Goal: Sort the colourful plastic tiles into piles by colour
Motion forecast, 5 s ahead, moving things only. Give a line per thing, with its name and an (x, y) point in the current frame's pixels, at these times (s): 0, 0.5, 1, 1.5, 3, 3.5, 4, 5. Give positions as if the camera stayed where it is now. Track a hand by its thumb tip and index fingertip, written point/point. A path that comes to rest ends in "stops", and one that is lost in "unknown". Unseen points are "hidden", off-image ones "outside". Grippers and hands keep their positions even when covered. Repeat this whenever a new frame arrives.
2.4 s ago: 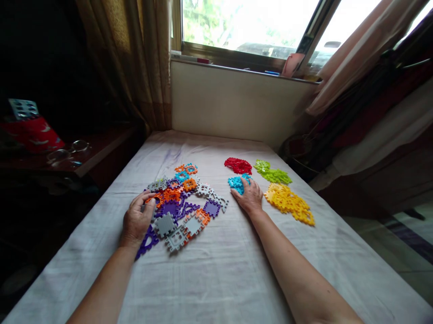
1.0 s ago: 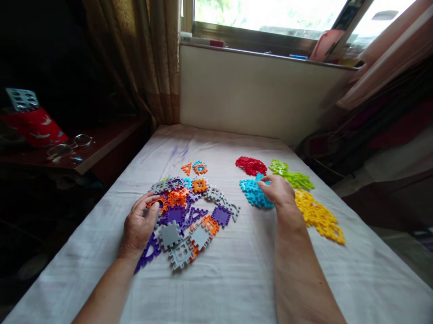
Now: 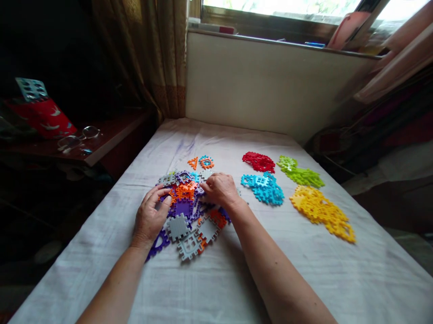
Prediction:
blue plastic tile: (196, 177) (196, 174) (260, 175) hidden hidden hidden hidden hidden
blue plastic tile: (206, 162) (206, 162) (206, 162) (206, 162) (252, 174) hidden hidden hidden
orange square tile: (204, 184) (208, 189) (212, 195) stops
grey solid square tile: (178, 227) (178, 227) (178, 227) (178, 227) (178, 227) (178, 227) (178, 227) (146, 216)
grey window tile: (189, 246) (189, 246) (189, 246) (189, 246) (189, 246) (189, 246) (189, 246) (182, 253)
left hand: (169, 197)/(170, 192) (168, 197)/(169, 192) (168, 197)/(168, 193) (167, 197)/(168, 193) (166, 196)/(167, 192) (159, 188)/(160, 182) (210, 169)/(204, 166) (192, 254)/(193, 235)
right hand: (201, 183)/(205, 187) (194, 180)/(196, 171) (263, 173)/(261, 173) (255, 171)/(254, 169) (249, 176)/(257, 172) (246, 208)/(244, 198) (229, 215)/(235, 197) (216, 245)/(214, 225)

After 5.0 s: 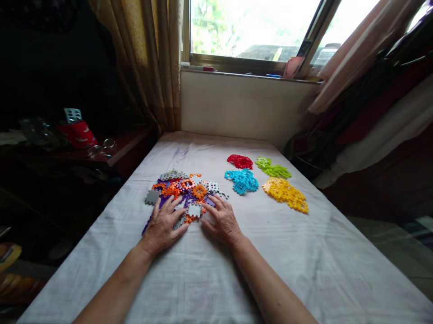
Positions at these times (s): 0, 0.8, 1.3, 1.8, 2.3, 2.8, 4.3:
orange window tile: (205, 204) (205, 204) (199, 210) (200, 214) (207, 211) (204, 213) (218, 201)
orange triangle tile: hidden (188, 217) (188, 216) (183, 209) (183, 208) (183, 211) (164, 199)
grey solid square tile: (194, 211) (213, 202) hidden hidden hidden hidden (203, 211)
grey window tile: (179, 221) (168, 213) hidden hidden hidden hidden (172, 219)
left hand: (186, 224)/(187, 212) (170, 207)/(170, 206) (187, 223)/(186, 216) (180, 216)/(179, 209) (178, 214)/(178, 206) (179, 216)/(180, 208) (164, 203)/(164, 198)
right hand: (204, 218)/(203, 204) (222, 201)/(219, 201) (201, 220)/(204, 211) (197, 223)/(204, 215) (215, 209)/(210, 213) (210, 212)/(209, 212) (222, 195)/(220, 197)

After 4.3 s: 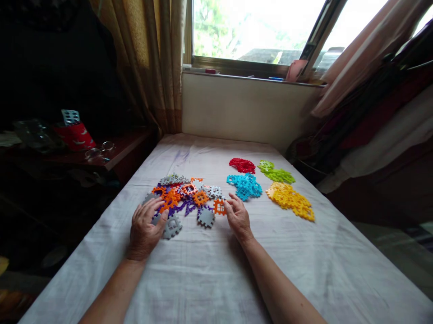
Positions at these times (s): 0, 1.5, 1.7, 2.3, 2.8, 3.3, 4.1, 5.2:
pile of blue tiles: (246, 186) (246, 186) (246, 186) (246, 186) (246, 186) (246, 186) (238, 183) (212, 162)
orange window tile: (220, 207) (210, 184) (212, 172) (214, 167) (213, 166) (237, 193) (242, 211) (242, 211)
orange triangle tile: (164, 206) (158, 178) (150, 177) (162, 178) stops
left hand: (165, 211)/(164, 204) (154, 186)/(152, 182) (148, 180)/(145, 178) (157, 183)/(156, 181) stops
right hand: (225, 201)/(223, 203) (216, 179)/(215, 178) (215, 167)/(216, 168) (218, 167)/(218, 165) (212, 169)/(212, 165) (233, 197)/(234, 189) (234, 192)/(240, 178) (207, 164)/(214, 159)

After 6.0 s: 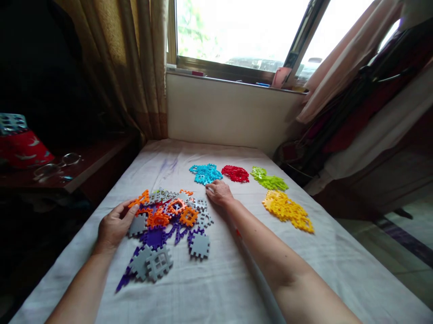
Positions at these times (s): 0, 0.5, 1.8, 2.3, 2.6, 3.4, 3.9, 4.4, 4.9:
orange window tile: (237, 232) (245, 230) (237, 223) (237, 223) (238, 225) stops
orange triangle tile: (142, 199) (141, 199) (163, 219) hidden hidden hidden hidden hidden hidden
grey window tile: (159, 264) (159, 264) (159, 264) (159, 264) (159, 264) (174, 258) (183, 254) (181, 251) (181, 251)
left hand: (136, 206)/(134, 202) (137, 206)/(135, 202) (167, 228)/(165, 219) (168, 231)/(166, 222) (172, 235)/(173, 225) (186, 261)/(188, 228) (186, 235)/(182, 217) (149, 218)/(151, 211) (160, 221)/(161, 219)
right hand: (207, 191)/(205, 189) (240, 227)/(237, 217) (240, 225)/(234, 221) (241, 224)/(235, 221) (240, 226)/(232, 222) (241, 222)/(238, 220) (234, 228)/(231, 222) (202, 229)/(203, 222) (206, 213)/(205, 214)

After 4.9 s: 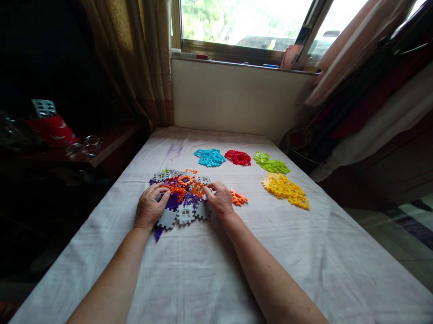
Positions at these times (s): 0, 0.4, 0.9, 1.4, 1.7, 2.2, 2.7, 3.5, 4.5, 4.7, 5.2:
orange square tile: (198, 189) (237, 195) (238, 190) (241, 188) (241, 188) hidden hidden hidden hidden hidden hidden
orange square tile: hidden (179, 193) (179, 193) (179, 193) (179, 194) (240, 188) (241, 190) (243, 188) hidden hidden hidden
orange open frame tile: hidden (166, 189) (166, 189) (166, 189) (166, 189) (167, 192) (161, 193) (162, 188) (233, 184) (238, 188) (237, 190)
purple solid square tile: hidden hidden hidden hidden hidden (166, 212) (166, 212) (166, 212) (151, 209) (147, 211) (147, 211)
left hand: (167, 191)/(168, 191) (167, 192)/(166, 194) (153, 190)/(154, 193) (159, 190)/(158, 191) (162, 192)/(159, 194) (162, 191)/(157, 201) (162, 196)/(158, 190) (161, 189)/(158, 185) (194, 221)/(194, 199) (195, 218)/(195, 198) (178, 196)/(177, 191)
right hand: (207, 188)/(206, 189) (244, 191)/(244, 193) (234, 193)/(234, 185) (192, 193)/(192, 193) (181, 194)/(184, 193) (243, 186)/(242, 185) (249, 189)/(247, 188) (232, 191)/(227, 189) (237, 189)/(236, 192) (242, 190)/(241, 193) (243, 188)/(241, 190)

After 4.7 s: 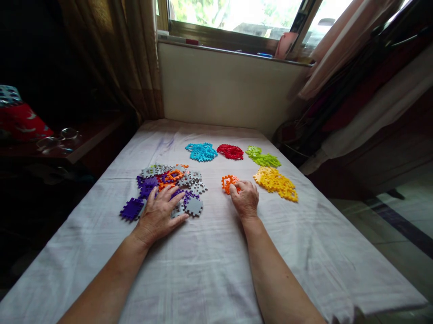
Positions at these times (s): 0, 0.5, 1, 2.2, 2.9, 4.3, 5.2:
orange window tile: (167, 187) (166, 187) (167, 185) (213, 184) (237, 192) stops
left hand: (185, 214)/(185, 194) (167, 193)/(166, 188) (170, 189)/(167, 190) (185, 193)/(186, 189) (163, 187)/(165, 185) (147, 183)/(149, 182) (171, 184)/(168, 184)
right hand: (233, 185)/(232, 188) (234, 183)/(232, 185) (231, 183)/(229, 184) (221, 183)/(218, 185) (245, 188)/(241, 190) (244, 184)/(241, 188) (245, 183)/(241, 187)

